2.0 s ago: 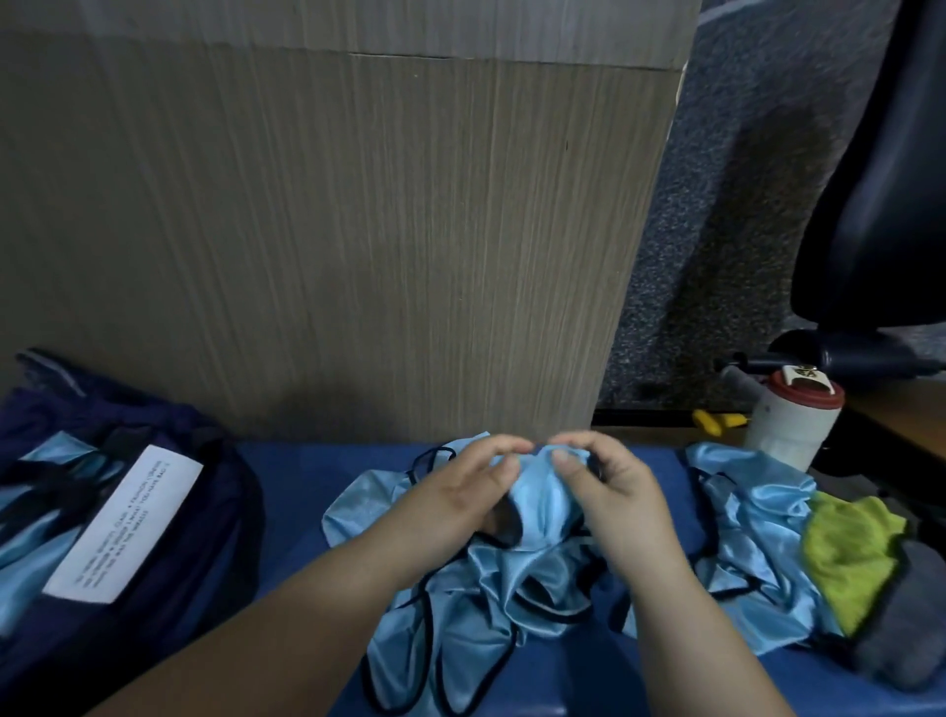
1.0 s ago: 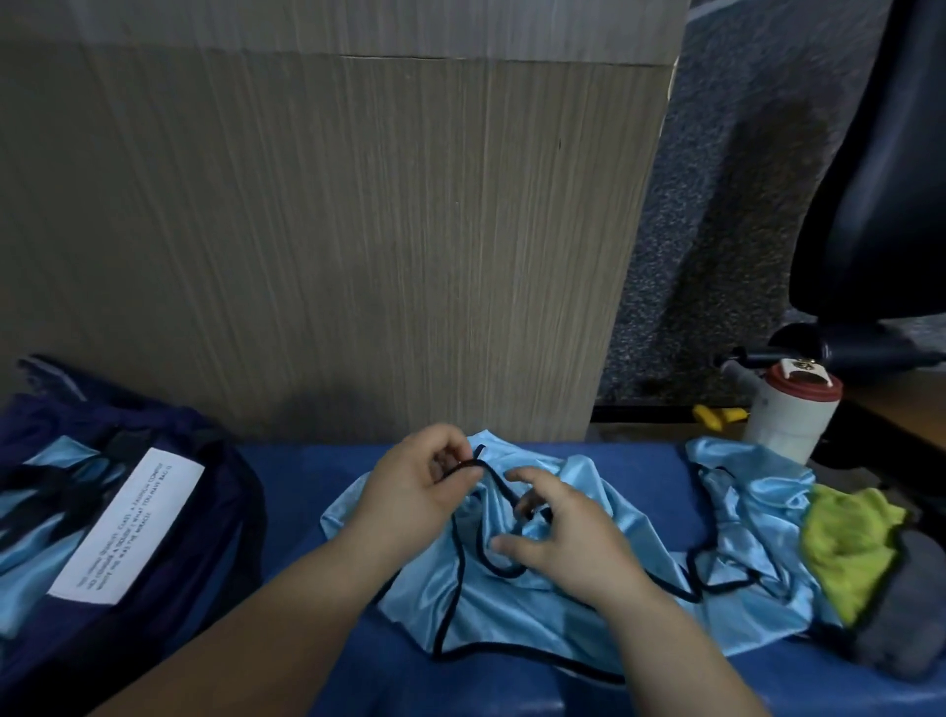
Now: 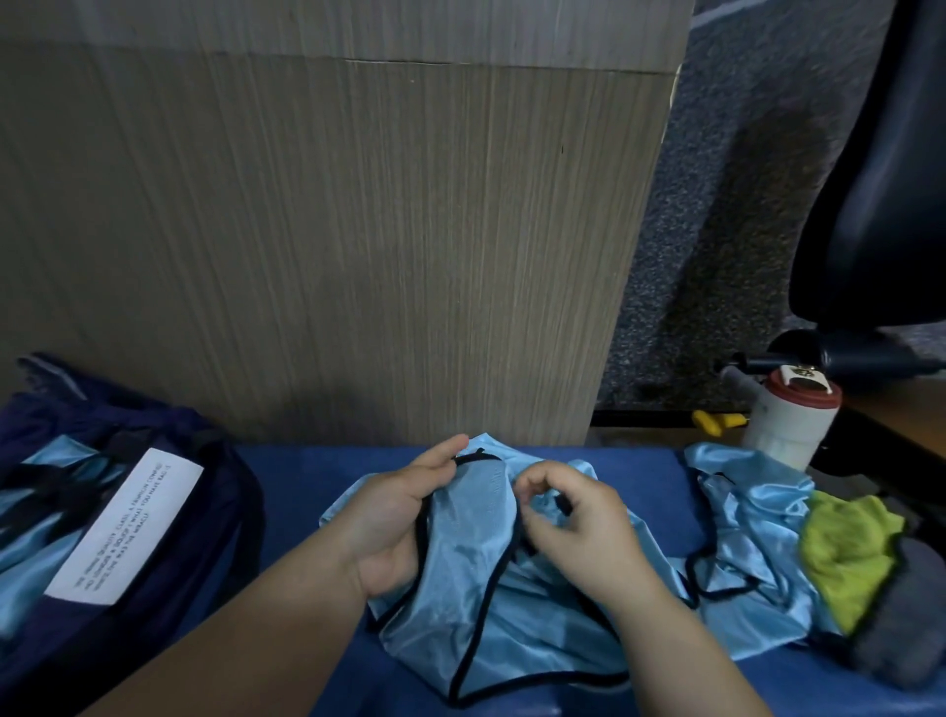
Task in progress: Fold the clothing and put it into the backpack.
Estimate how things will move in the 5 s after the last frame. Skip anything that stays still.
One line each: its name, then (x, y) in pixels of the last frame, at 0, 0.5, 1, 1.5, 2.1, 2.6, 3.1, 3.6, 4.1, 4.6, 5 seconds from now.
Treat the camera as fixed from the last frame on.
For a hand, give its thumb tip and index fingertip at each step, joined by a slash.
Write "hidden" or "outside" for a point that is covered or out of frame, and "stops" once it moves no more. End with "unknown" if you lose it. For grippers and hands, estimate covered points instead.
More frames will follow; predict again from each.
light blue sports vest with black trim: (495, 577) (491, 575) (503, 572) (473, 573) (342, 478) (172, 230) (174, 190) (152, 254) (127, 341) (192, 337) (115, 316)
left hand: (456, 467)/(479, 443) (468, 488)/(488, 441) (460, 463)/(470, 452) (466, 453)/(450, 390) outside unknown
right hand: (516, 512)/(513, 497) (517, 515)/(517, 462) (555, 490)/(516, 458) (509, 461)/(473, 449) (460, 52)/outside unknown

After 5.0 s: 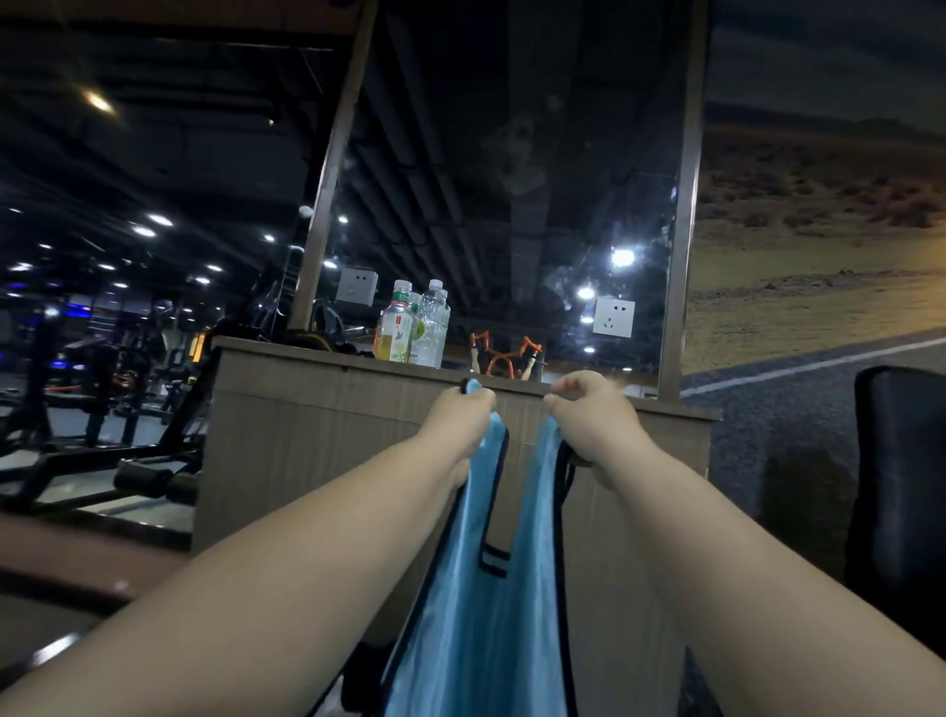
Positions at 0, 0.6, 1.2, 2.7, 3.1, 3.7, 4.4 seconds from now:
light blue sports vest with black trim: (492, 606) (509, 574) (504, 605) (520, 624) (518, 627) (498, 660) (495, 698)
left hand: (486, 398)/(484, 400) (527, 416)/(538, 399) (514, 435)/(548, 401) (531, 497)/(521, 465) (508, 566)/(514, 497) (484, 570)/(492, 568) (489, 568)/(490, 559)
right hand: (550, 388)/(550, 387) (538, 387)/(533, 379) (518, 409)/(507, 388) (531, 386)/(534, 390) (554, 376)/(551, 380) (493, 490)/(508, 482) (488, 557)/(536, 532)

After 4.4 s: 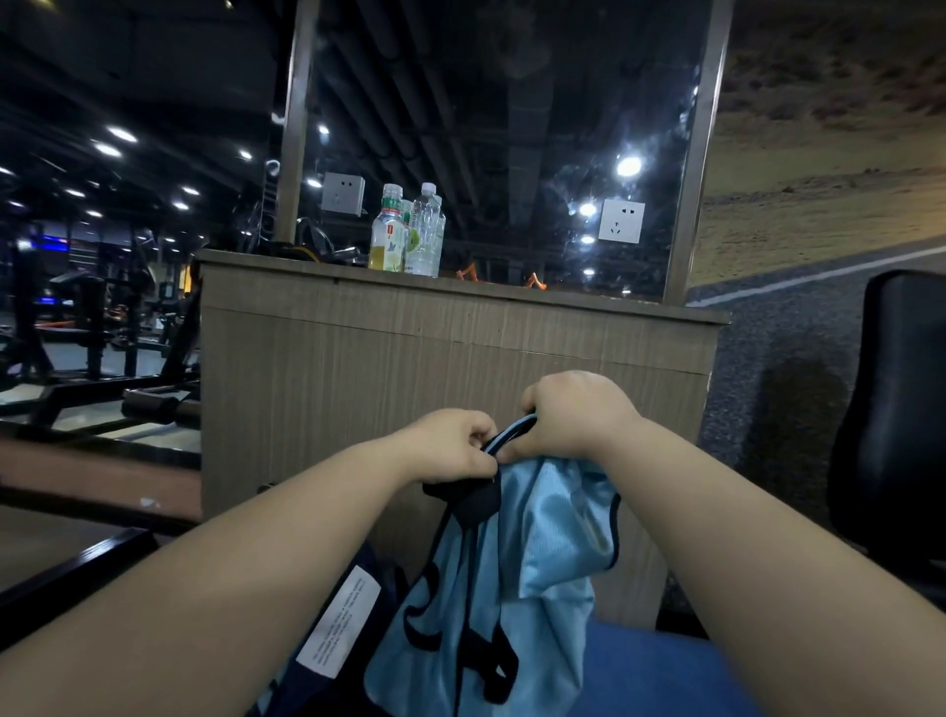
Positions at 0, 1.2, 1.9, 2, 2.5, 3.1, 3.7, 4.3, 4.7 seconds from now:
light blue sports vest with black trim: (503, 577) (513, 562) (512, 578) (511, 579) (499, 566) (511, 623) (521, 625) (512, 621) (505, 658)
left hand: (495, 465)/(496, 456) (479, 470)/(460, 417) (504, 487)/(490, 446) (494, 493)/(489, 443) (473, 504)/(486, 502) (484, 533)/(500, 513) (490, 576)/(504, 513) (437, 555)/(447, 556) (425, 573)/(420, 584)
right hand: (494, 454)/(542, 431) (496, 407)/(552, 409) (512, 410)/(567, 415) (515, 412)/(571, 416) (540, 442)/(575, 427) (486, 517)/(500, 516) (499, 480)/(553, 489) (539, 521)/(579, 534) (528, 581)/(562, 580)

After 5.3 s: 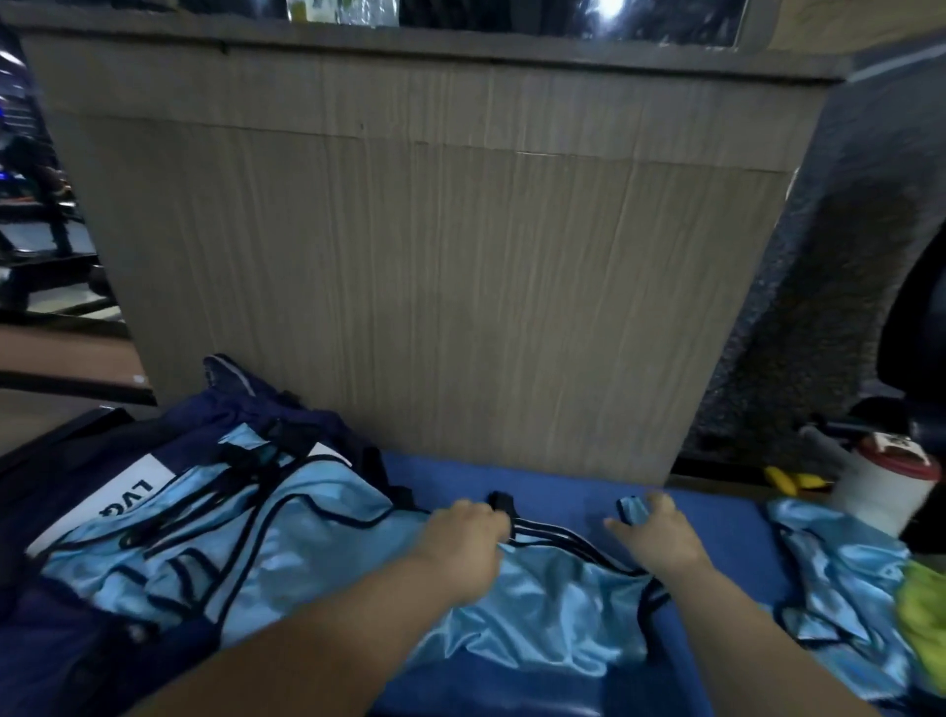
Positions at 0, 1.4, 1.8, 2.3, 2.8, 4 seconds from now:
light blue sports vest with black trim: (443, 591) (506, 586) (500, 590) (509, 591) (513, 590) (483, 589)
left hand: (491, 543)/(498, 531) (588, 564)/(598, 543) (590, 556)/(572, 529) (641, 625)/(633, 557) (609, 538)/(606, 536) (501, 524)/(500, 516)
right hand: (603, 520)/(646, 505) (711, 561)/(731, 581) (714, 584)/(729, 592) (711, 554)/(702, 564) (677, 528)/(689, 459) (602, 620)/(588, 536)

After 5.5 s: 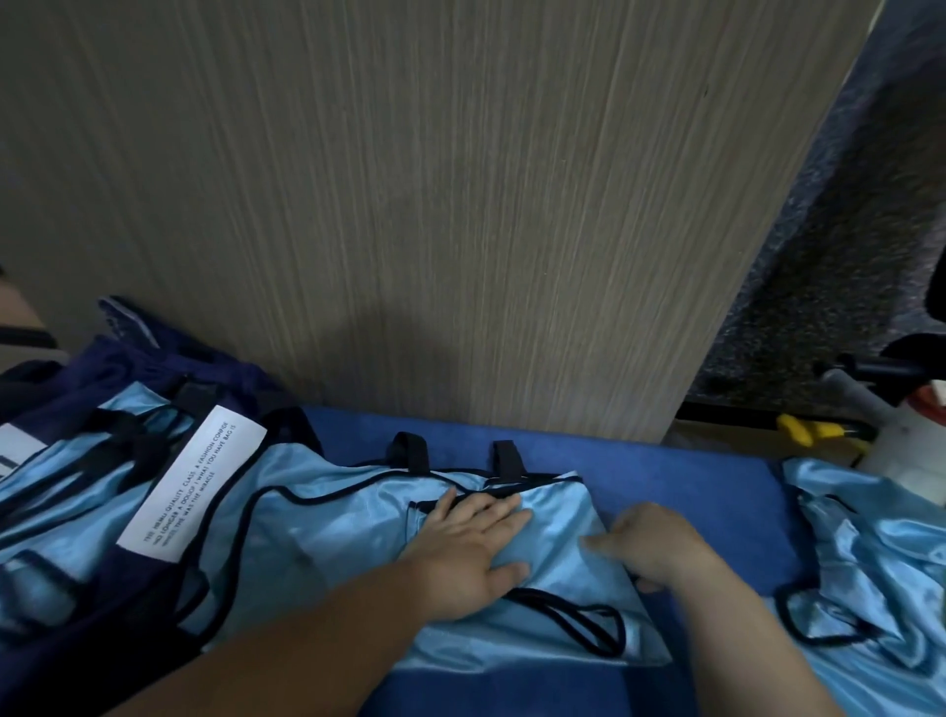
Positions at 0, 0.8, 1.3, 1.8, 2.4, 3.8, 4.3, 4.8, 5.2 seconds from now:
light blue sports vest with black trim: (421, 569) (586, 571) (505, 564) (489, 571) (502, 569) (491, 532) stops
left hand: (526, 560)/(531, 502) (571, 543)/(591, 493) (448, 444)/(478, 471) (434, 489)/(424, 440) (435, 545)/(458, 546) (420, 563)/(430, 541) (405, 527)/(392, 520) (407, 541)/(426, 554) (388, 567)/(429, 543)
right hand: (580, 545)/(612, 561) (741, 449)/(708, 439) (493, 485)/(507, 489) (482, 528)/(466, 488) (550, 558)/(540, 561) (577, 568)/(578, 579) (576, 519)/(572, 525) (561, 550)/(575, 554) (581, 594)/(561, 555)

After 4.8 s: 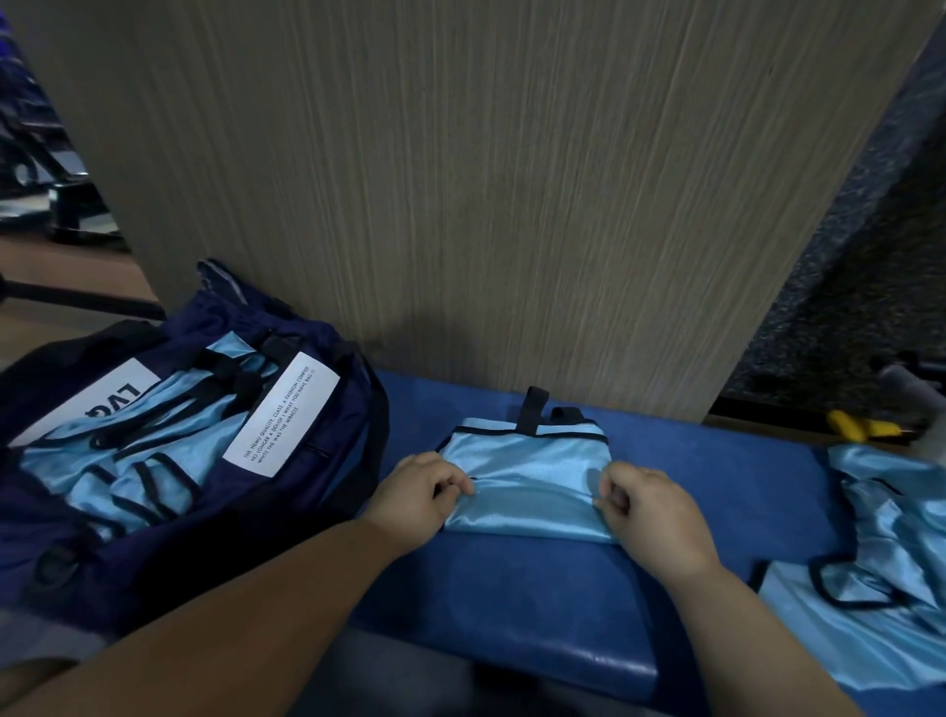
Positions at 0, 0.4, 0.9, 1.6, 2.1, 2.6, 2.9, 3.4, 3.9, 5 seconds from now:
light blue sports vest with black trim: (529, 482) (532, 477) (536, 466) (539, 505) (540, 521) (490, 523) (396, 471) (149, 360) (185, 391) (243, 389)
navy backpack with white labels: (177, 444) (177, 444) (177, 444) (177, 444) (177, 444) (177, 444) (177, 444) (177, 444) (177, 444) (148, 437)
left hand: (457, 484)/(474, 494) (439, 504)/(477, 486) (455, 474)/(465, 458) (466, 448)/(469, 415) (535, 547)/(510, 503) (523, 499)/(496, 473) (403, 399)/(379, 420) (113, 295)/(86, 327) (149, 374)/(126, 353) (273, 416)/(289, 374)
right hand: (597, 504)/(612, 506) (614, 544)/(598, 508) (622, 468)/(614, 470) (616, 478)/(630, 501) (595, 470)/(595, 480) (574, 451)/(563, 460) (483, 394)/(462, 401) (225, 287)/(215, 297) (250, 360)/(263, 307) (319, 355)/(299, 336)

